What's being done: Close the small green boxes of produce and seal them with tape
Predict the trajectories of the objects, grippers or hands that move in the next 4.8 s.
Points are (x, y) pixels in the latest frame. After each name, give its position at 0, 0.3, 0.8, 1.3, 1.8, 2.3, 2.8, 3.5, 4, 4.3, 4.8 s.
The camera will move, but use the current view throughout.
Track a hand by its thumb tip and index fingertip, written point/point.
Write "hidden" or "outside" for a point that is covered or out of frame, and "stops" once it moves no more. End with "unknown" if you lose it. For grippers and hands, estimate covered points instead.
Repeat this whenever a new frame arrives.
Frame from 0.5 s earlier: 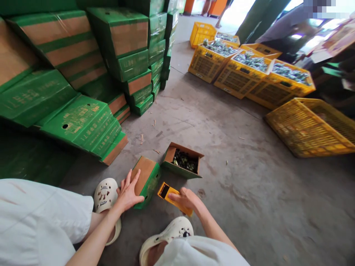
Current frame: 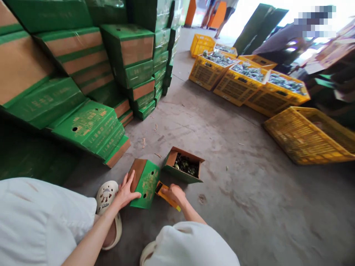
small green cardboard box: (143, 183) (143, 179) (143, 170) (85, 110) (71, 107) stops
small green cardboard box: (184, 166) (184, 166) (184, 166) (184, 166) (184, 166) (187, 167) (166, 198) (161, 194) (162, 197) (160, 198) (157, 190)
yellow tape dispenser: (168, 196) (168, 191) (181, 182) (175, 191) (181, 194) (224, 194) (199, 211) (201, 214) stops
right hand: (164, 189)/(170, 190) (166, 187)/(172, 189) (179, 175)/(182, 187) (173, 182)/(180, 190) (176, 187)/(183, 195) (223, 188)/(216, 197) (193, 213)/(197, 215) (174, 197)/(177, 188) (173, 199)/(176, 192) unknown

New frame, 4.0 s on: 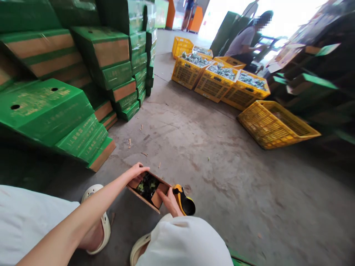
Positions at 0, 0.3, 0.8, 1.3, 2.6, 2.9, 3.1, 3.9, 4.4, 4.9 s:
small green cardboard box: (149, 189) (147, 191) (144, 184) (147, 188) (150, 187) (150, 187) (150, 186) (147, 188) (141, 186) (141, 186)
yellow tape dispenser: (184, 201) (184, 201) (184, 201) (184, 201) (182, 198) (182, 190) (168, 179) (143, 184) (143, 184) (139, 182)
left hand: (151, 169)/(144, 168) (142, 180)/(136, 169) (140, 179)/(137, 168) (140, 184)/(142, 171) (142, 202)/(148, 176) (142, 202)/(148, 176) (143, 201)/(148, 176) (142, 197)/(148, 179) (134, 176)/(135, 181) (132, 175)/(132, 179)

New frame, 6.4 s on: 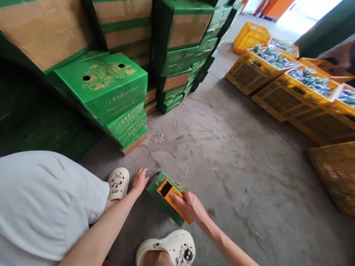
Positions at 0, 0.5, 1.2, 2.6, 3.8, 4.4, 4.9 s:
small green cardboard box: (166, 198) (166, 198) (169, 199) (166, 188) (164, 187) (163, 186) (168, 190)
yellow tape dispenser: (174, 199) (179, 204) (187, 210) (201, 214) (221, 230) (196, 211) (210, 204)
left hand: (152, 173)/(150, 170) (156, 178)/(160, 163) (154, 198)/(170, 177) (159, 195)/(172, 176) (169, 205)/(183, 186) (168, 208)/(183, 186) (172, 197)/(172, 173)

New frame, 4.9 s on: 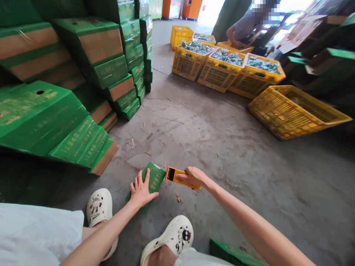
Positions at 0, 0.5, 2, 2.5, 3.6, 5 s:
small green cardboard box: (148, 185) (146, 186) (147, 184) (139, 182) (127, 178) (142, 182)
yellow tape dispenser: (183, 178) (166, 194) (172, 194) (155, 184) (157, 184) hidden
left hand: (154, 190)/(147, 168) (150, 186)/(150, 189) (147, 188)/(141, 174) (137, 187)/(128, 168) (127, 177)/(118, 166) (145, 196)/(135, 170)
right hand: (175, 176)/(186, 181) (162, 195)/(172, 198) (168, 195)/(177, 199) (153, 186)/(161, 188) (153, 184)/(162, 186) unknown

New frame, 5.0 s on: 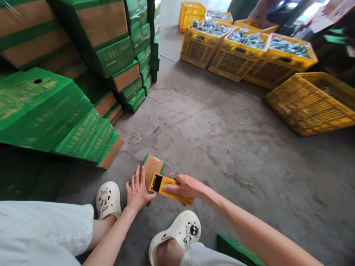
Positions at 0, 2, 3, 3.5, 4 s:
yellow tape dispenser: hidden (165, 185) (174, 189) (177, 186) (184, 167)
left hand: (153, 192)/(143, 166) (146, 183)/(140, 164) (150, 186)/(145, 165) (155, 189)/(149, 167) unknown

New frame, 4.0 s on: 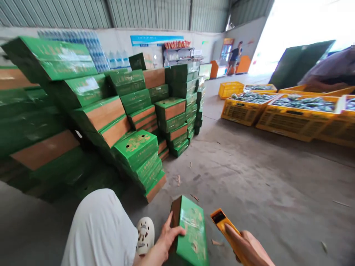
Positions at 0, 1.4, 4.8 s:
yellow tape dispenser: (230, 234) (218, 250) outside
right hand: (225, 225)/(236, 248) (212, 238)/(226, 255) unknown

